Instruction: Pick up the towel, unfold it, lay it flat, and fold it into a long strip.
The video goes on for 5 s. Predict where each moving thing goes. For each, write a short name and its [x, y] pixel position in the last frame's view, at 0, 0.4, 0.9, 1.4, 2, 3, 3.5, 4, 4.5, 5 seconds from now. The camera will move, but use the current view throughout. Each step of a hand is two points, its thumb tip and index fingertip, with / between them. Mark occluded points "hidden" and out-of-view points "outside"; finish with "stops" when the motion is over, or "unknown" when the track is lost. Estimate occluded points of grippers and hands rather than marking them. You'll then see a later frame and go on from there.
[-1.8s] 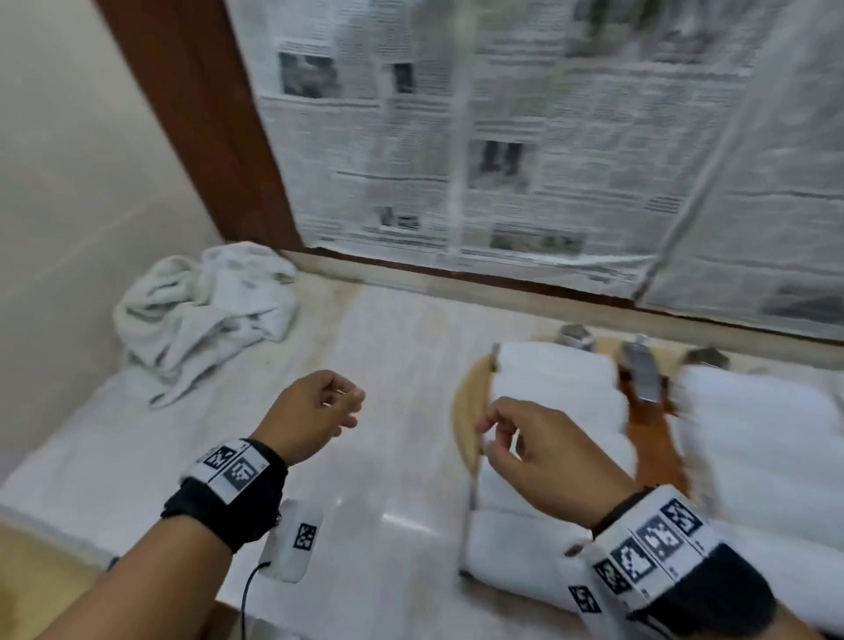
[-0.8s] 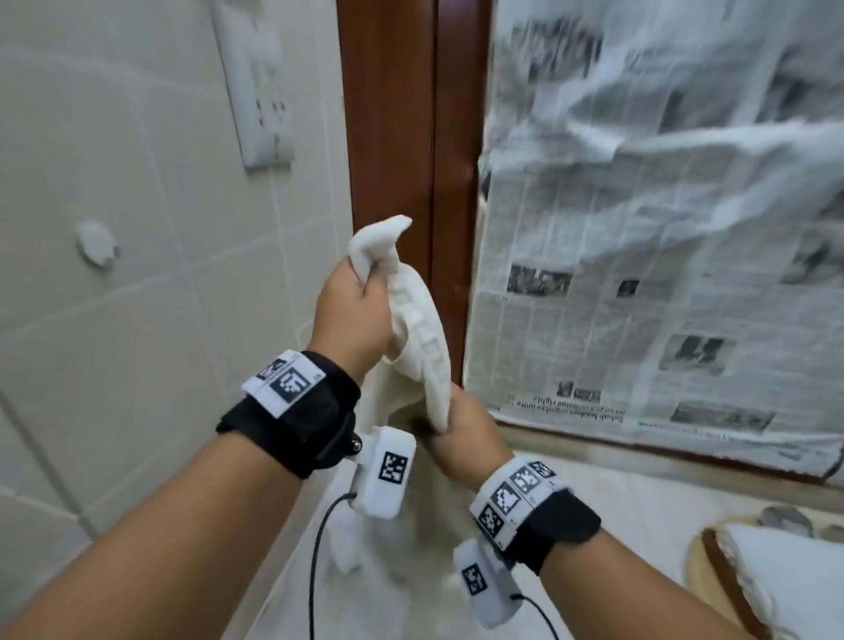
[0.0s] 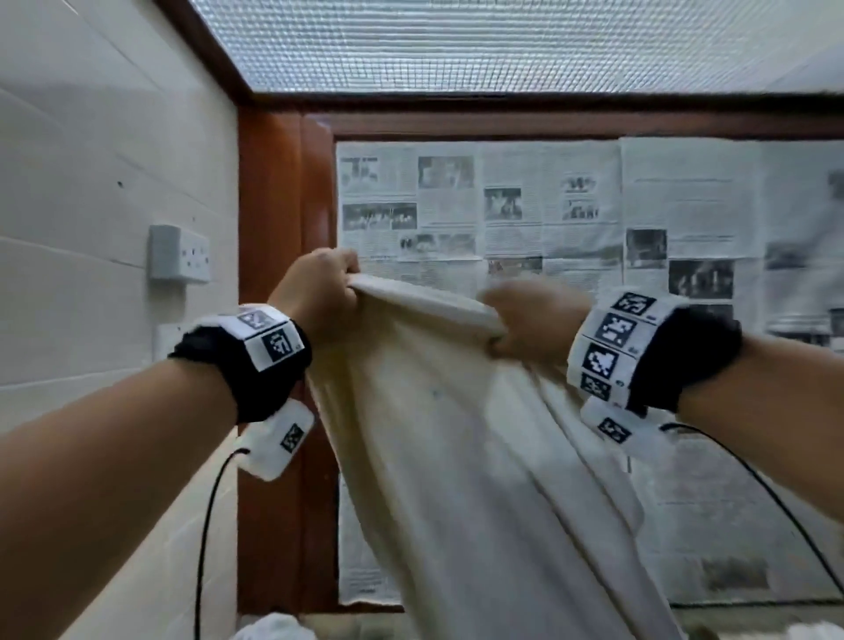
off-white towel: [481, 462] [400, 545] outside outside [423, 577] outside outside outside outside outside
white towel with small label: [274, 629] [274, 629] [274, 629] [274, 629] [274, 629] [274, 629] outside outside outside outside
left hand: [338, 285]/[349, 287] [294, 353]/[273, 363] [302, 594]/[291, 597] outside [317, 548]/[322, 548] outside outside outside outside outside
right hand: [491, 342]/[488, 321] [475, 328]/[480, 333] outside/[502, 620] outside [529, 576]/[523, 569] outside outside outside outside outside

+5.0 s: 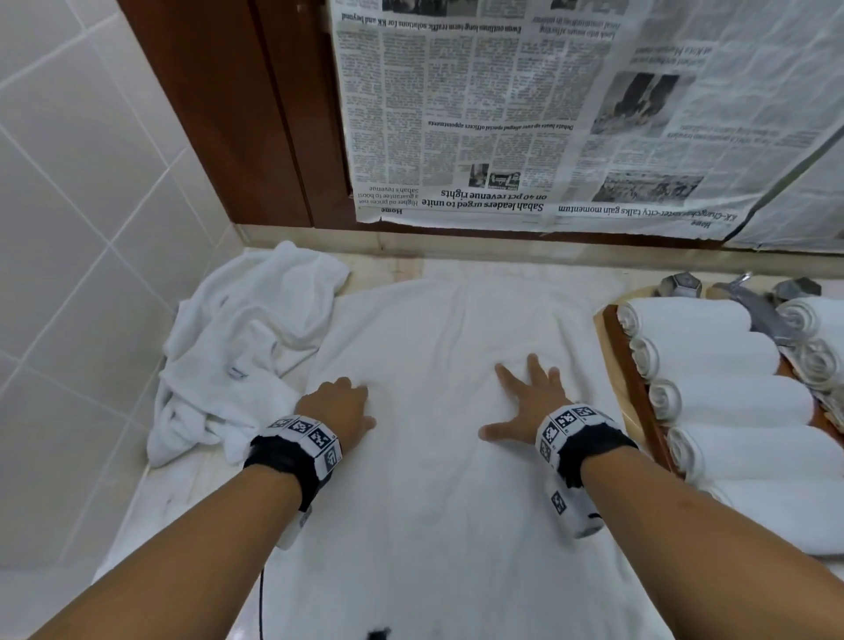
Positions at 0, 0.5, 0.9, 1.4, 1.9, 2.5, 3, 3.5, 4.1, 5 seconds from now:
off-white towel: [448, 449] [434, 414] [429, 404] [426, 391] [427, 391] [427, 391] [429, 395] [429, 392] [424, 395] [424, 387]
white towel with small label: [241, 350] [237, 297] [236, 288] [233, 327] stops
left hand: [373, 408]/[359, 393] [286, 323]/[295, 287] [344, 284]/[322, 285] [338, 272]/[343, 257] [401, 329]/[396, 290] [385, 310]/[368, 281] [385, 315]/[371, 287] [401, 344]/[383, 307] [385, 322]/[370, 290] [378, 304]/[364, 277]
right hand: [478, 434]/[498, 362] [464, 385]/[489, 325] [455, 358]/[479, 306] [448, 353]/[471, 299] [443, 340]/[452, 293] [467, 308]/[482, 281] [472, 313]/[481, 286] [453, 340]/[464, 304] [452, 339]/[479, 305] [452, 315]/[464, 286]

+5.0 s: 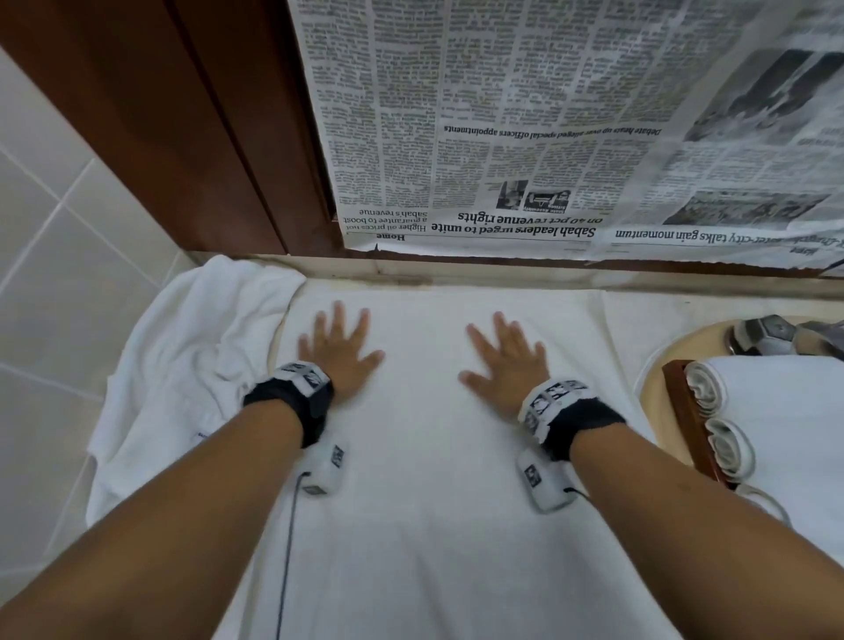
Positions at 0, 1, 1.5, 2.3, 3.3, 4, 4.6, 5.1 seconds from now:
off-white towel: [435, 462] [453, 481] [466, 506] [483, 567] outside outside outside [462, 569]
left hand: [375, 352]/[357, 313] [425, 453]/[410, 405] [414, 503]/[382, 448] outside/[397, 577] outside outside outside outside/[399, 562]
right hand: [469, 368]/[483, 325] [489, 467]/[501, 406] [520, 522]/[532, 454] [519, 619]/[533, 534] outside outside outside outside/[459, 561]

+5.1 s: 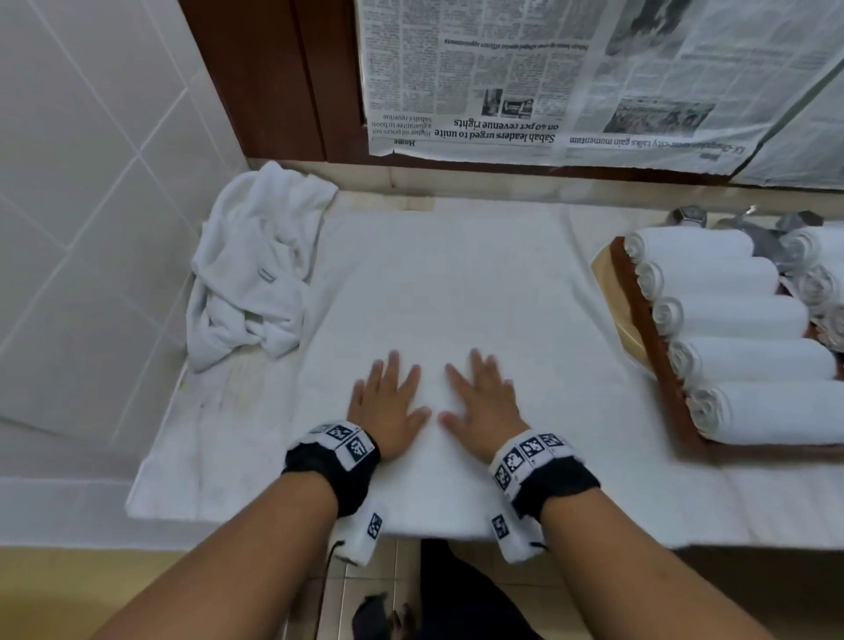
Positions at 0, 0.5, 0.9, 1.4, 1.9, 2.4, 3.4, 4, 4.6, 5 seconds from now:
off-white towel: [455, 356] [454, 335] [449, 333] [448, 330] [450, 329] [448, 326] [447, 380] [457, 390] [477, 419] [432, 439]
left hand: [424, 401]/[409, 357] [433, 314]/[416, 279] [395, 274]/[374, 241] [366, 253]/[325, 225] [371, 241]/[348, 217] [374, 287]/[352, 258] [327, 477]/[305, 429] [317, 516]/[308, 462] [345, 540]/[331, 507] [355, 456]/[368, 474]
right hand: [444, 409]/[453, 360] [460, 310]/[477, 275] [500, 272]/[527, 241] [498, 249]/[528, 221] [511, 243]/[538, 219] [519, 289]/[539, 260] [570, 490]/[594, 445] [620, 510]/[651, 473] [639, 542]/[645, 513] [435, 549]/[433, 465]

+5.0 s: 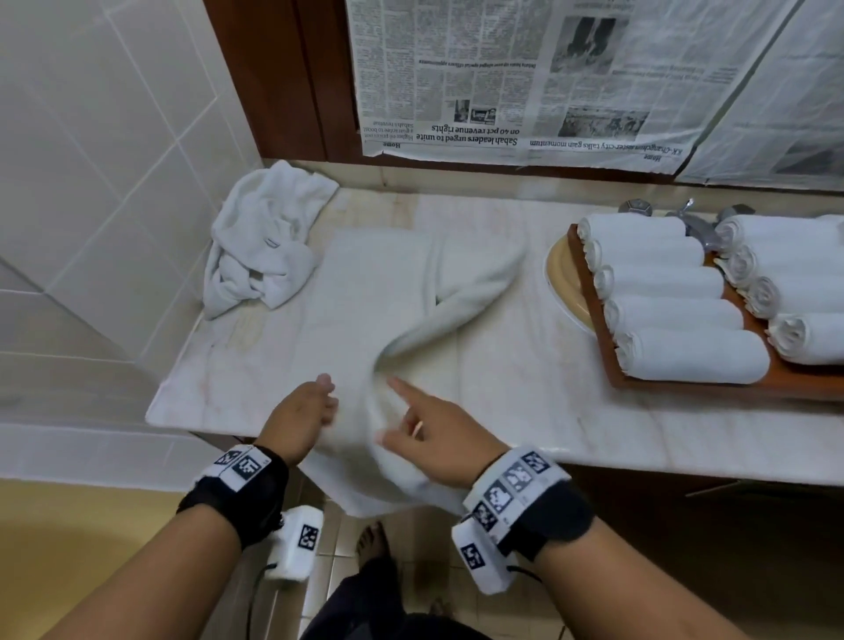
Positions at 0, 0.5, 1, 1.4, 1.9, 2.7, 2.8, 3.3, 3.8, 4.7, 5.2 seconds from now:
off-white towel: [389, 356] [382, 333] [389, 333] [383, 330] [382, 342] [382, 339] [380, 341] [380, 344] [380, 345] [387, 337] [389, 314]
left hand: [327, 368]/[340, 391] [395, 396]/[391, 346] [418, 356]/[410, 330] [354, 291]/[355, 307] [347, 253]/[340, 266] [344, 243]/[330, 248] [343, 242]/[331, 248] [351, 303]/[325, 302] [328, 304]/[317, 303] [373, 303]/[396, 282] [386, 242]/[413, 235]
right hand: [381, 427]/[388, 374] [462, 351]/[440, 307] [482, 288]/[479, 283] [358, 226]/[363, 198] [395, 273]/[403, 256] [407, 254]/[407, 238] [403, 273]/[403, 259] [401, 296]/[401, 264] [404, 295]/[401, 264] [422, 262]/[412, 241] [414, 303]/[416, 286]

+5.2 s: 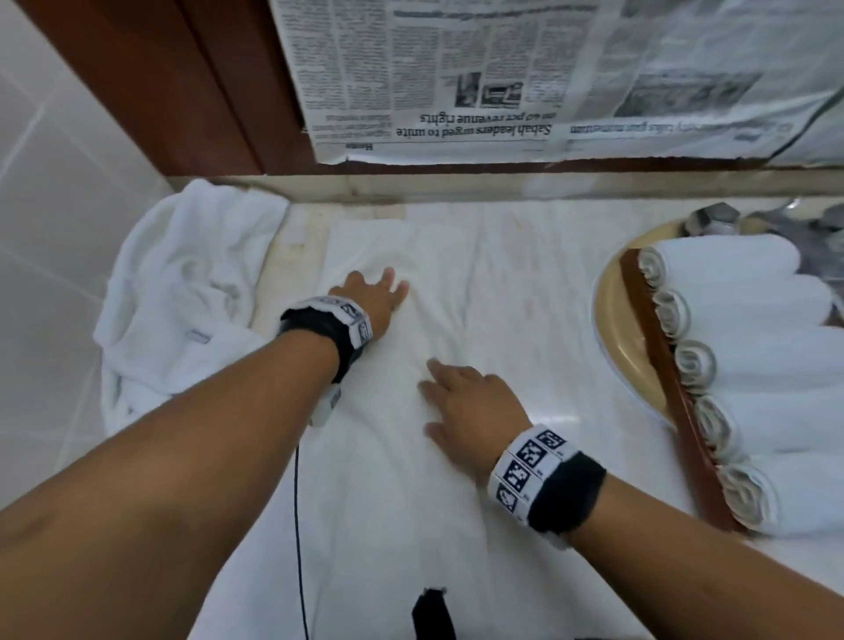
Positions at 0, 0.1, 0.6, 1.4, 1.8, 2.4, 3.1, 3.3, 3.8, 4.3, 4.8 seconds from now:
off-white towel: [389, 422] [401, 407] [408, 424] [388, 445] [367, 450] [359, 454] [365, 500] [376, 516] [405, 512] [417, 599] [416, 621]
left hand: [371, 304]/[408, 282] [379, 291]/[404, 267] [341, 445]/[320, 449] [289, 466]/[281, 478] [247, 468]/[245, 480] [248, 556]/[221, 552] [228, 638]/[214, 597] outside/[249, 624] outside/[309, 633] outside outside
right hand: [426, 416]/[423, 375] [427, 395]/[434, 347] [423, 388]/[443, 328] [420, 465]/[417, 412] [420, 484]/[423, 429] [430, 465]/[433, 406] outside outside/[453, 625] outside outside outside

